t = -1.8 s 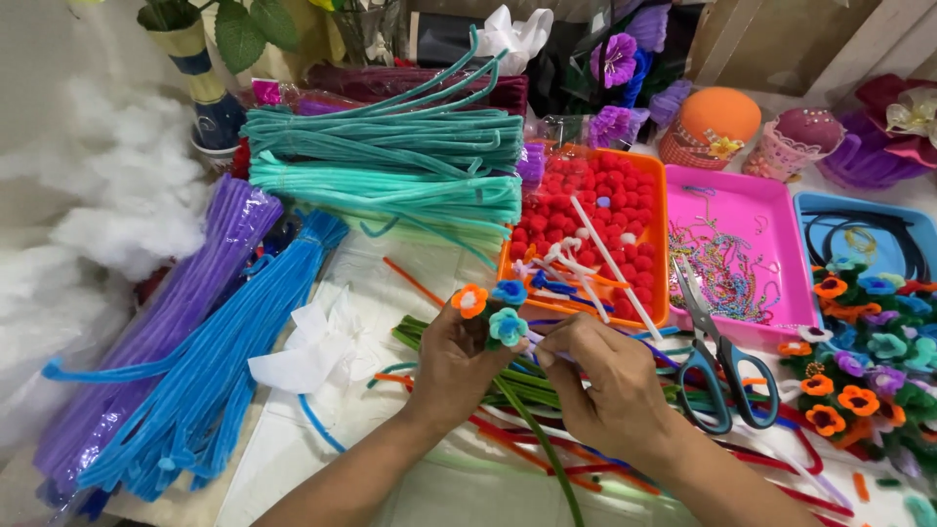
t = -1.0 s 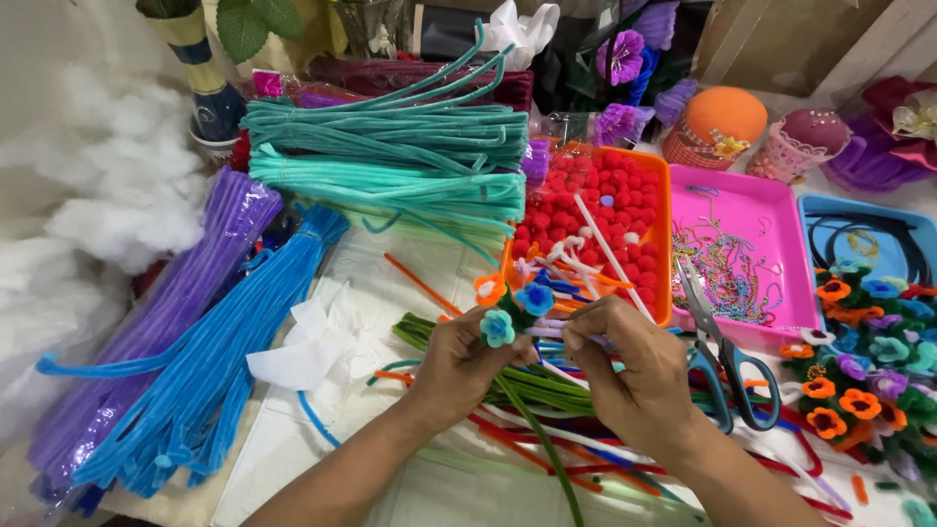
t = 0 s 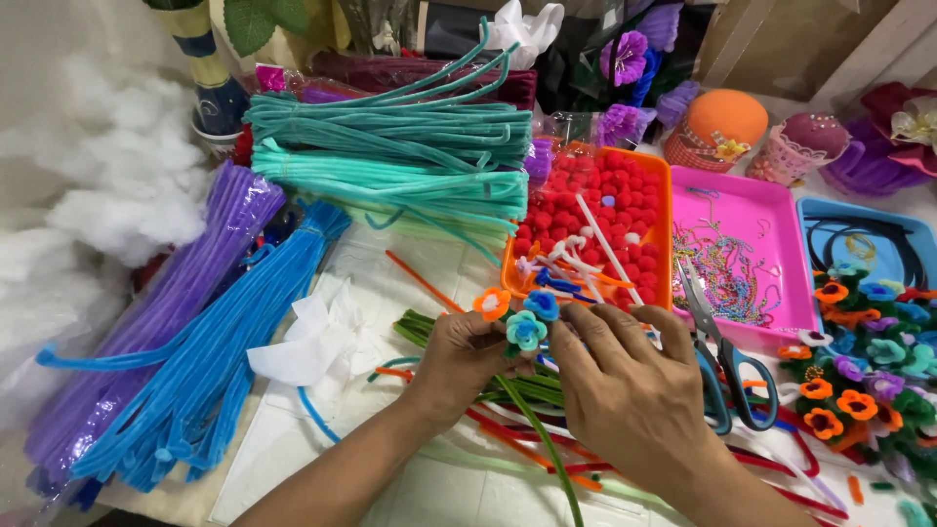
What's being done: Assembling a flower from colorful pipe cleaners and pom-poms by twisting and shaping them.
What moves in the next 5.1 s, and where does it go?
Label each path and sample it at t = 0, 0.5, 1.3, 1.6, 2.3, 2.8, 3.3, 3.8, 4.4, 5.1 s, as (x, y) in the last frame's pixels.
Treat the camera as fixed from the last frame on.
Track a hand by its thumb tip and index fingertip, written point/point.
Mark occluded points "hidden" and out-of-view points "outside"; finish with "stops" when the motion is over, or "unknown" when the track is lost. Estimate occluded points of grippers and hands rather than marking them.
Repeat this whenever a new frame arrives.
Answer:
three-flower pipe cleaner bouquet: (520, 322) (525, 322) (542, 333) (551, 379) (526, 301) (533, 293) (532, 313) (528, 311) (537, 321) (518, 307)
short lavender pipe cleaner: hidden hidden hidden hidden (542, 357) (548, 358) (554, 374) (534, 334) (540, 363) (522, 332)
left hand: (535, 350)/(538, 340) (540, 353)/(546, 327) (539, 339)/(531, 350) (536, 357)/(547, 342) (520, 328)/(528, 305) (527, 341)/(546, 322) (524, 344)/(544, 334) (514, 323)/(523, 328) (544, 347)/(535, 345) (516, 324)/(518, 326)
right hand: (562, 343)/(554, 327) (551, 344)/(555, 347) (562, 339)/(544, 338) (557, 361)/(547, 365) (541, 347)/(530, 358) (548, 340)/(543, 355) (548, 357)/(553, 371) (542, 344)/(545, 363) (560, 341)/(556, 341) (541, 362)/(519, 344)

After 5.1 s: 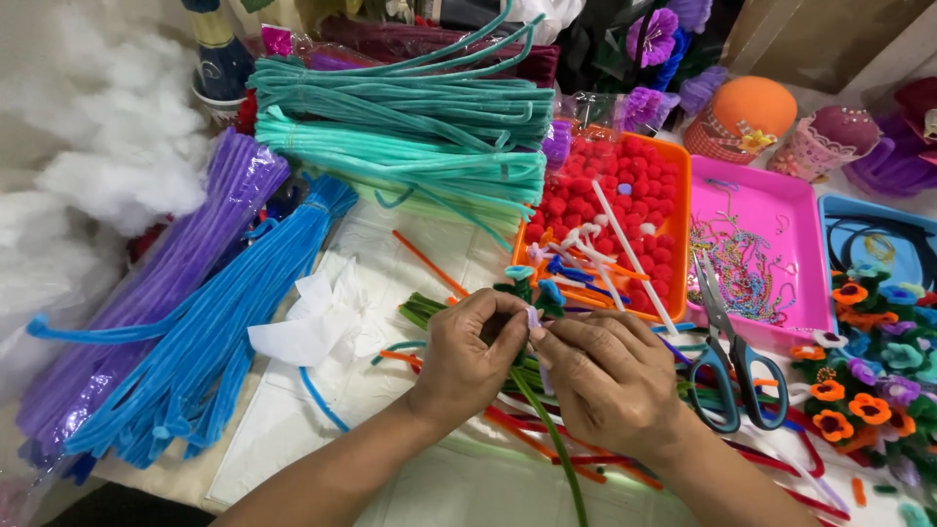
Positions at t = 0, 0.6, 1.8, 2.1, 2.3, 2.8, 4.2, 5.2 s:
three-flower pipe cleaner bouquet: (530, 297) (536, 288) (542, 294) (536, 291) (536, 289) (542, 296) (552, 306) (556, 306)
short lavender pipe cleaner: (534, 324) (535, 312) (556, 329) (548, 324) (553, 331) (565, 333) (553, 351) hidden
left hand: (528, 314)/(529, 317) (536, 317)/(535, 308) (534, 321)/(535, 318) (537, 326)/(529, 315) (541, 329)/(535, 318) (547, 344)/(542, 334) (550, 356)/(545, 350) (552, 341)/(542, 333)
right hand: (555, 356)/(533, 337) (551, 350)/(535, 329) (579, 349)/(586, 368) (555, 358)/(564, 374) (561, 350)/(551, 348) (574, 336)/(577, 348) (571, 359)/(577, 342) (568, 339)/(573, 337)

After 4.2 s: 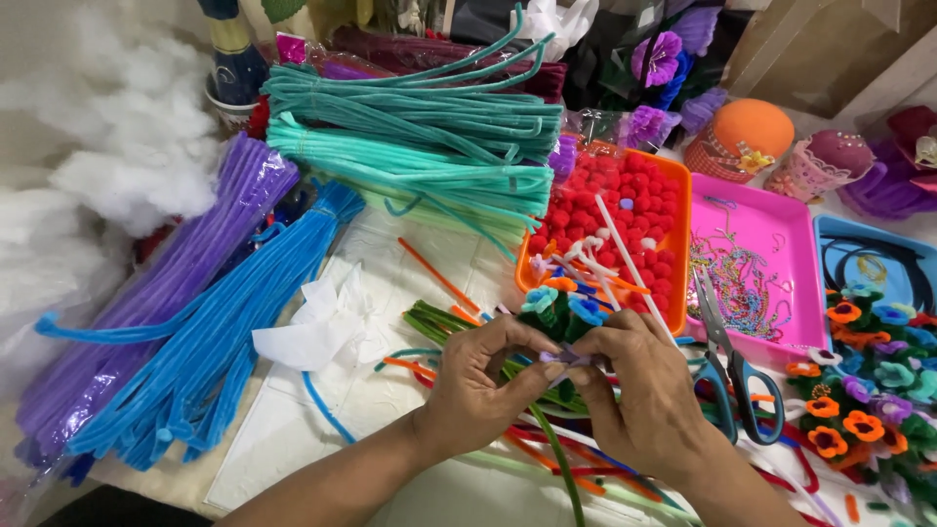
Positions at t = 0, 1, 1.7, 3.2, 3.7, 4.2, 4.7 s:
three-flower pipe cleaner bouquet: (561, 315) (563, 315) (560, 305) (597, 338) stops
short lavender pipe cleaner: (561, 359) hidden (555, 333) (589, 367) (602, 372) stops
left hand: (558, 364)/(553, 357) (558, 349)/(548, 341) (546, 331)/(551, 328) (583, 374)/(579, 358) (581, 375)/(600, 368) (570, 369)/(589, 364) (573, 368)/(592, 365)
right hand: (578, 367)/(585, 351) (575, 347)/(580, 345) (582, 333)/(573, 338) (614, 363)/(616, 376) (617, 370)/(616, 377) (613, 370)/(598, 371) (605, 375)/(573, 343)

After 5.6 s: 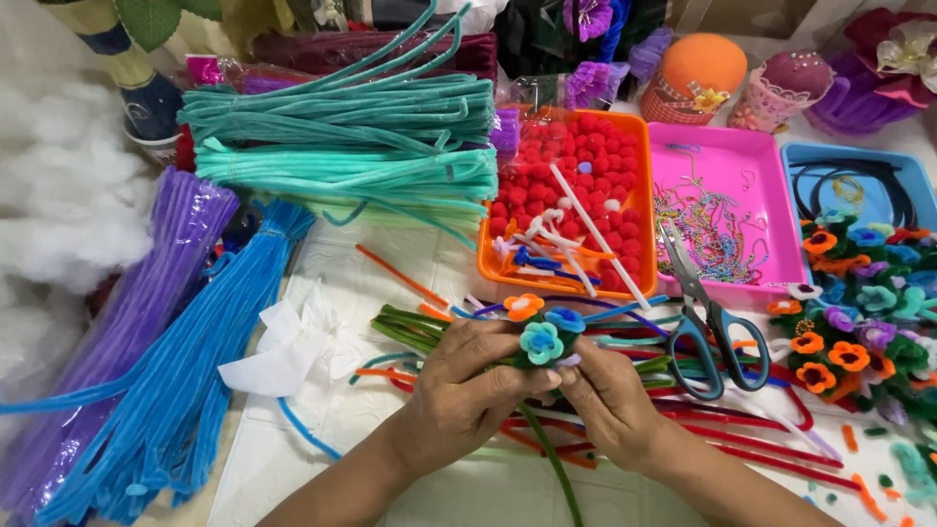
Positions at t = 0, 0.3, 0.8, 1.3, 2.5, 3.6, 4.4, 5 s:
three-flower pipe cleaner bouquet: (543, 332) (550, 343) (575, 329) (578, 304) (546, 307) (552, 360) (557, 354) (536, 356)
short lavender pipe cleaner: (568, 360) (576, 371) (584, 367) (582, 338) (565, 330) (550, 379) (563, 386) (561, 373)
left hand: (531, 380)/(555, 373) (546, 390)/(558, 381) (563, 358)/(559, 362) (569, 340)/(567, 343) (563, 342)/(563, 321) (552, 389)/(552, 382) (560, 386)/(552, 375) (536, 370)/(538, 358)
right hand: (560, 372)/(540, 369) (567, 382)/(547, 367) (582, 369)/(563, 350) (586, 341)/(571, 329) (571, 344)/(563, 339) (579, 391)/(565, 384) (591, 396)/(578, 388) (564, 362)/(566, 366)

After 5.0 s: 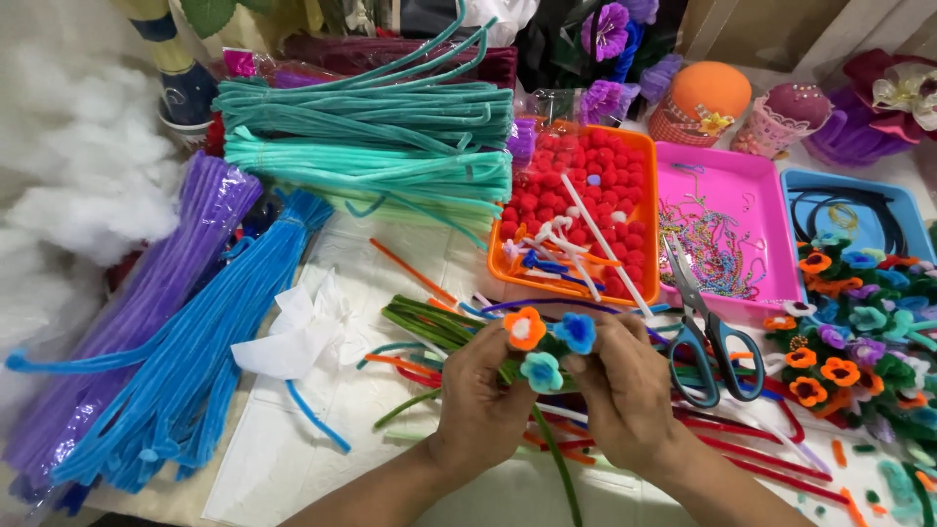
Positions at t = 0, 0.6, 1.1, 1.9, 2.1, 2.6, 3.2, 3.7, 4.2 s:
three-flower pipe cleaner bouquet: (546, 347) (545, 326) (545, 330) (537, 312) (552, 297) (546, 301) stops
short lavender pipe cleaner: (569, 366) (567, 354) (565, 347) (563, 336) (562, 327) (562, 331) (566, 340) (564, 339) (557, 335)
left hand: (546, 359)/(549, 348) (564, 359)/(564, 332) (564, 358)/(567, 330) (555, 343)/(554, 319) (553, 345)/(545, 330) (546, 339)/(537, 337) (552, 346)/(551, 344) (551, 349)/(557, 345) (543, 341)/(540, 341)
right hand: (572, 355)/(573, 359) (576, 351)/(590, 363) (575, 352)/(572, 358) (562, 346)/(553, 355) (571, 339)/(562, 349) (565, 343)/(570, 361) (568, 343)/(565, 365) (567, 342)/(558, 345) (562, 338)/(564, 364)

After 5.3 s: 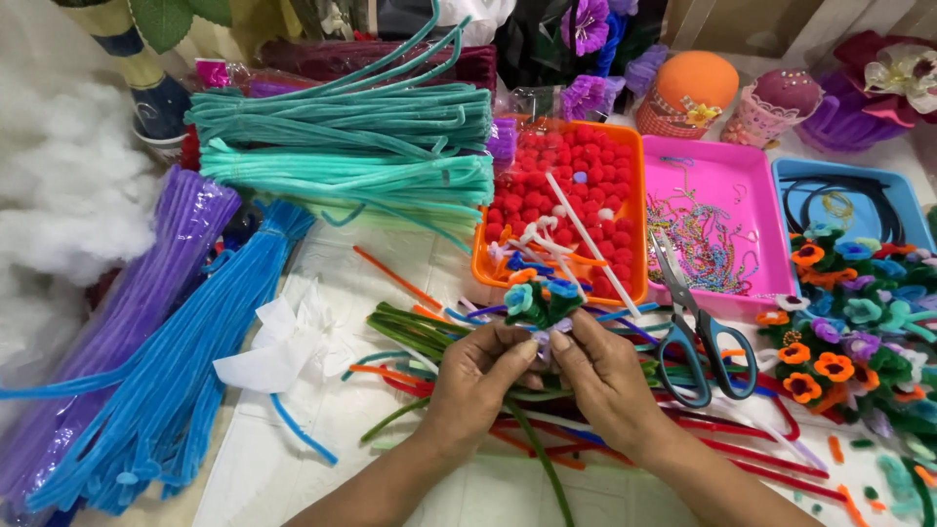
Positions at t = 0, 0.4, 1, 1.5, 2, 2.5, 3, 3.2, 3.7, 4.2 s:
three-flower pipe cleaner bouquet: (539, 305) (536, 306) (536, 304) (531, 310) (518, 302) (524, 315) (533, 319) (539, 324) (538, 328) (531, 314)
left hand: (531, 347)/(536, 346) (534, 343)/(530, 344) (539, 350)/(531, 340) (542, 357)/(536, 347) (529, 341)/(527, 337) (539, 352)/(536, 338) (540, 354)/(540, 333) (543, 355)/(536, 350) (549, 361)/(539, 357) (540, 351)/(536, 334)
right hand: (555, 336)/(563, 360) (549, 343)/(562, 366) (553, 343)/(570, 368) (552, 346)/(561, 363) (549, 347)/(547, 312) (555, 349)/(555, 340) (559, 348)/(552, 336) (557, 349)/(541, 323) (560, 351)/(550, 341) (557, 348)/(560, 351)

